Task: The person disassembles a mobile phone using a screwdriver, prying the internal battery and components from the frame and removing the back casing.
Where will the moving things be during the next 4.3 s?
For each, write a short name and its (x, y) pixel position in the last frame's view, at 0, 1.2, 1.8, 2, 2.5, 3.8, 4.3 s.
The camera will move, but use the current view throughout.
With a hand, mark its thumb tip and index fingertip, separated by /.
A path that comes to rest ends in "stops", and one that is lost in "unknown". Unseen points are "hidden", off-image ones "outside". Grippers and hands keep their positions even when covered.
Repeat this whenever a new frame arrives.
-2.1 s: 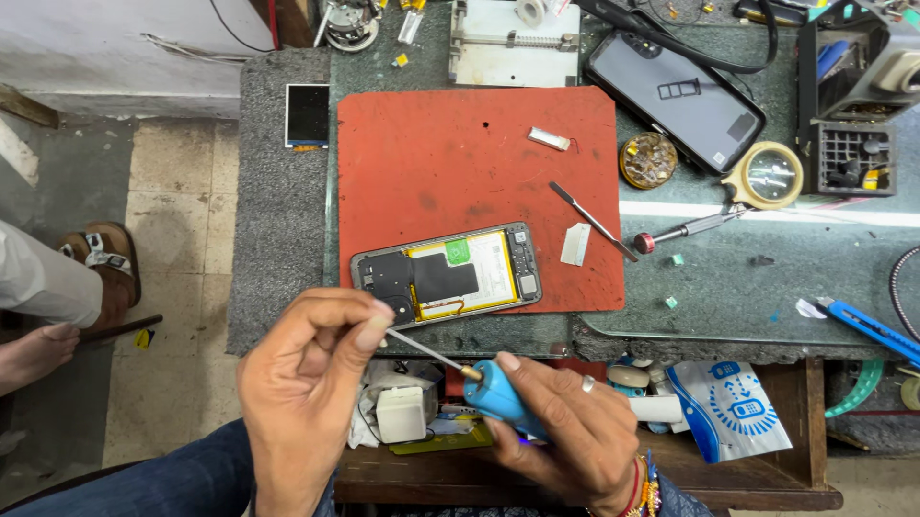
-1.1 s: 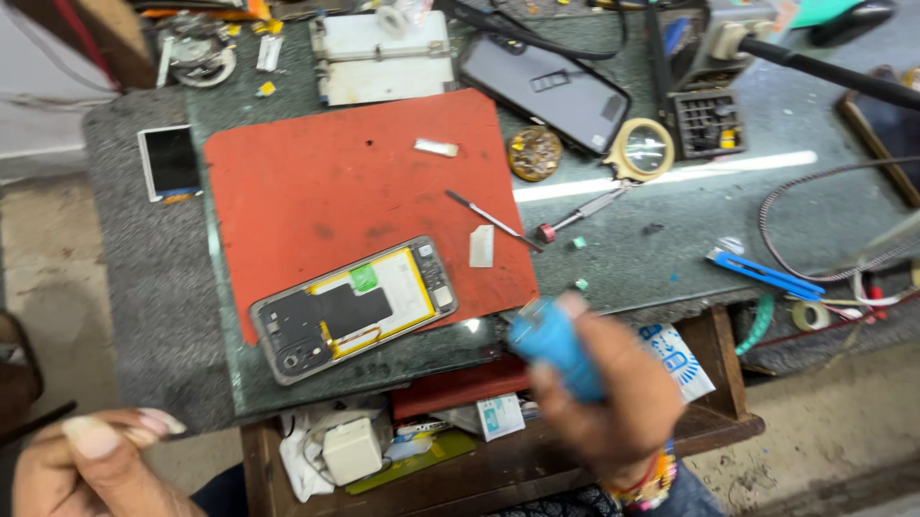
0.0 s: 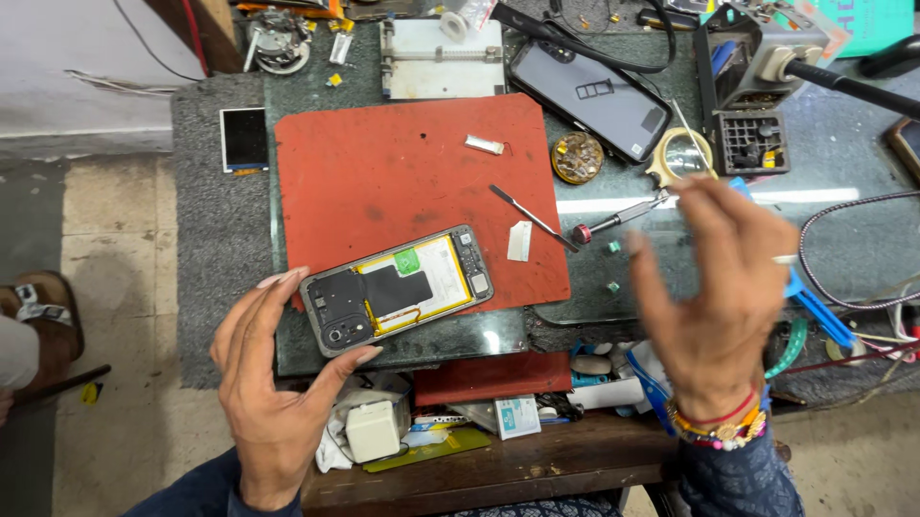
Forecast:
smartphone with cracked screen and exposed battery: (395, 290) (411, 240) (388, 242) (387, 239) (389, 240) (397, 254) (405, 266)
left hand: (372, 352)/(295, 277) (310, 178)/(457, 169) (278, 185)/(431, 152) (276, 191)/(393, 144) (276, 190)/(417, 153) (295, 186)/(422, 170) (311, 191)/(441, 192)
right hand: (625, 236)/(673, 193) (472, 370)/(469, 273) (456, 359)/(460, 265) (456, 357)/(458, 263) (455, 348)/(460, 261) (457, 372)/(456, 283) (460, 395)/(459, 310)

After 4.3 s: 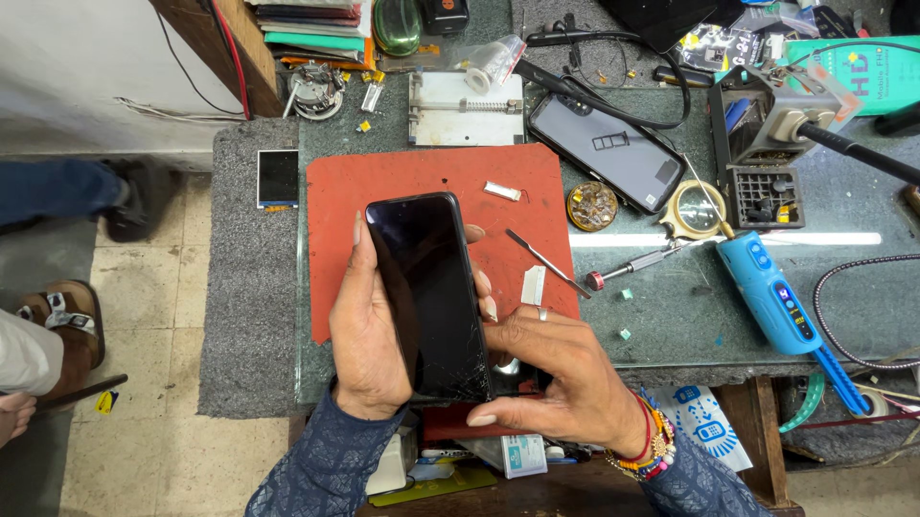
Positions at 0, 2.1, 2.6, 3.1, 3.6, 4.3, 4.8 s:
smartphone with cracked screen and exposed battery: (428, 297) hidden hidden (410, 236) (430, 273) (440, 277) (451, 281)

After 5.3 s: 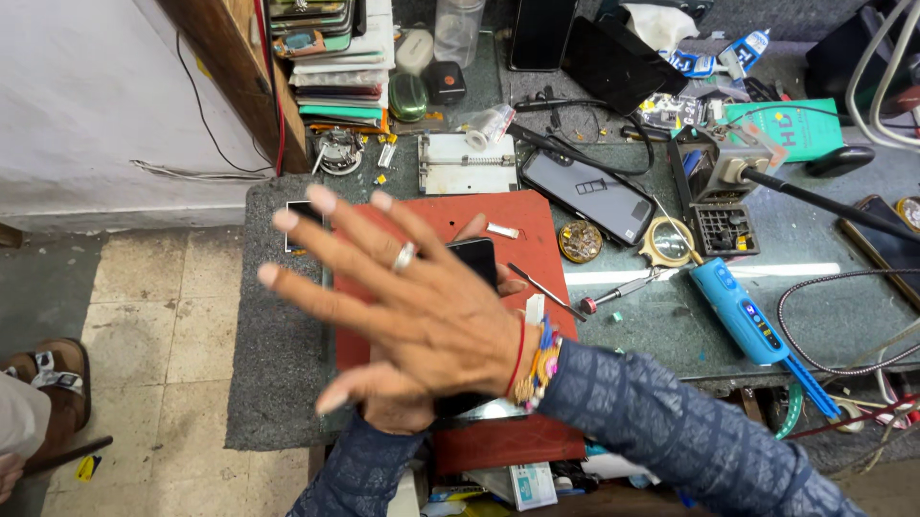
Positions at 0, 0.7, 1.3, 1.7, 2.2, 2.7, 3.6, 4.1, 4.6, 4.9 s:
smartphone with cracked screen and exposed battery: (471, 273) (466, 338) (476, 346) (422, 319) (425, 317) (432, 311) (425, 304) stops
thin flat metal pry blade: (535, 309) (535, 309) (535, 309) (535, 309) (537, 321) (511, 294) (463, 279) stops
left hand: (385, 306)/(424, 228) (407, 278)/(486, 245) (421, 306)/(500, 265) (329, 287)/(421, 236) (330, 285)/(408, 244) (342, 281)/(417, 255) (345, 279)/(421, 248) stops
right hand: (322, 407)/(272, 268) (541, 281)/(555, 250) (523, 327)/(529, 281) (538, 326)/(538, 291) (531, 334)/(534, 303) (514, 314)/(512, 299) (468, 288)/(469, 273) stops

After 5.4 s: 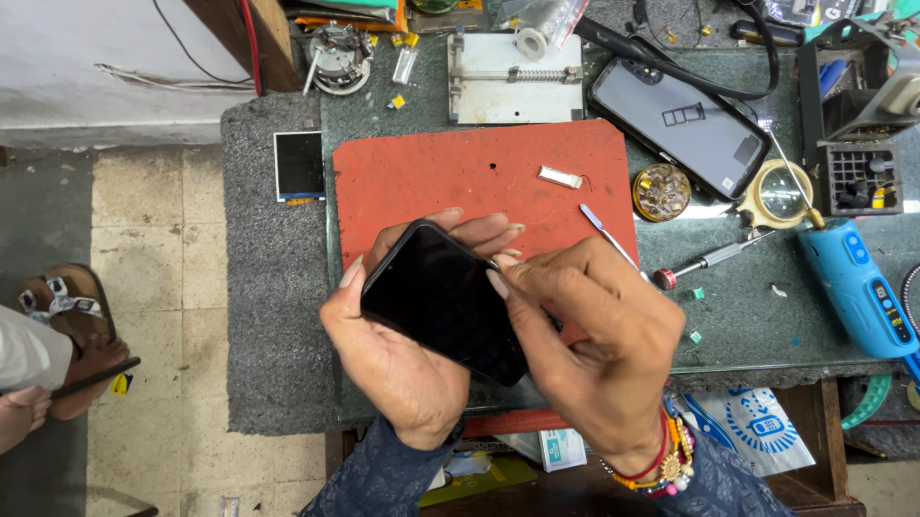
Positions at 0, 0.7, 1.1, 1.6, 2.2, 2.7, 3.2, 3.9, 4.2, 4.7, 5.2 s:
smartphone with cracked screen and exposed battery: (446, 302) (442, 309) (454, 312) (460, 313) (469, 329) (472, 318) (457, 314) (456, 314) (455, 314) (448, 313) (433, 300)
thin flat metal pry blade: (494, 264) (486, 271) (496, 272) (507, 278) (522, 310) (530, 280) (490, 262) (486, 259) (484, 258) (474, 254) (461, 255)
left hand: (355, 268)/(452, 219) (349, 270)/(449, 219) (351, 268)/(456, 225) (353, 267)/(456, 235) (359, 267)/(469, 276) (364, 268)/(459, 245) (361, 267)/(457, 241) (361, 268)/(455, 239) (361, 269)/(452, 238) (363, 271)/(444, 239) (366, 263)/(441, 232)
right hand: (507, 285)/(513, 271) (501, 287)/(506, 274) (506, 294)/(514, 283) (515, 305)/(522, 294) (535, 336)/(540, 326) (551, 293)/(540, 274) (507, 286)/(503, 251) (502, 278)/(503, 251) (502, 278)/(503, 251) (504, 284)/(494, 255) (485, 286)/(469, 258)

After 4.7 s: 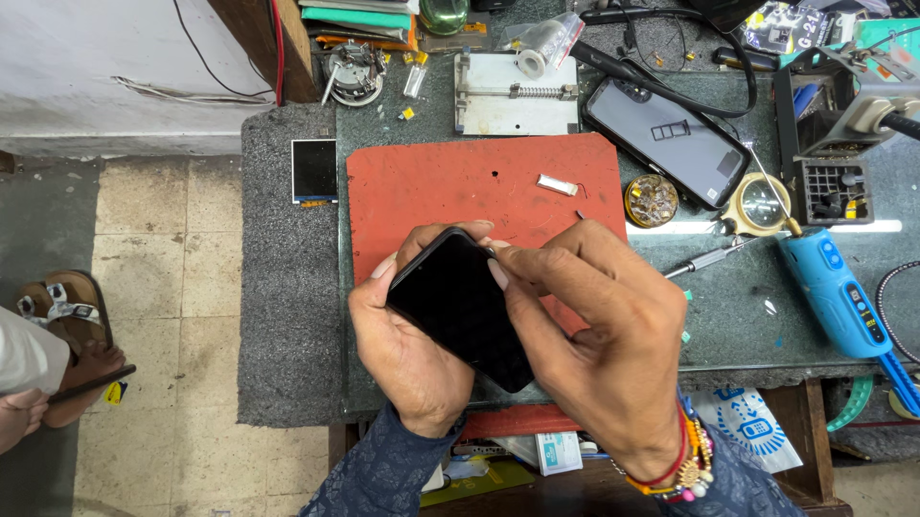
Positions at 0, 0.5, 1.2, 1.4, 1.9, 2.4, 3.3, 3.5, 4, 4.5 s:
smartphone with cracked screen and exposed battery: (460, 309) (445, 297) (477, 323) (480, 331) (547, 319) (602, 347) (586, 399) (565, 398) (564, 398) (613, 388)
thin flat metal pry blade: (489, 250) (478, 250) (501, 267) (503, 284) (609, 320) (599, 333) (545, 373) (544, 379) (522, 409) (645, 322)
left hand: (381, 267)/(458, 239) (382, 261)/(454, 234) (382, 267)/(482, 259) (381, 272)/(485, 275) (462, 260)/(519, 285) (622, 354)/(574, 289) (577, 454)/(586, 424) (547, 466)/(526, 442) (550, 487)/(502, 444) (640, 445)/(620, 426)
right hand: (515, 280)/(508, 251) (497, 282)/(485, 254) (517, 293)/(514, 282) (527, 310)/(527, 294) (625, 333)/(632, 305) (624, 357)/(642, 338) (620, 396)/(623, 390) (620, 397)/(622, 396) (587, 424)/(597, 414) (687, 331)/(713, 315)

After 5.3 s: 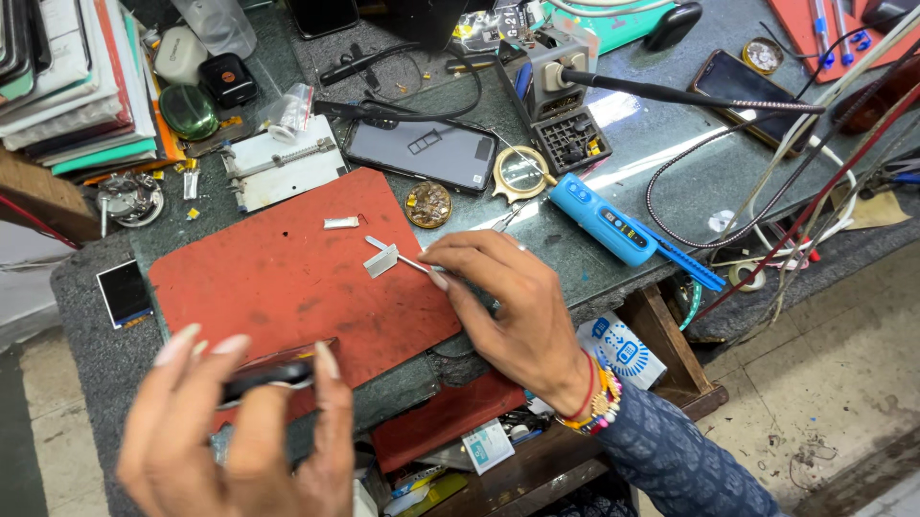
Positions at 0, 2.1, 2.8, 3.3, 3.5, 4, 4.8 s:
smartphone with cracked screen and exposed battery: (273, 373) (260, 306) (220, 383) (271, 379) (300, 397) (220, 326) (237, 313)
left hand: (318, 359)/(276, 385) (299, 334)/(144, 334) (293, 359)/(56, 395) (186, 392)/(268, 307) (209, 398)/(313, 316) (223, 312)/(93, 267) (268, 305)/(130, 252)
right hand: (455, 282)/(439, 258) (567, 359)/(537, 336) (478, 454)/(450, 438) (420, 414)/(407, 396) (390, 419)/(375, 397) (373, 395)/(316, 366) (358, 390)/(341, 365)

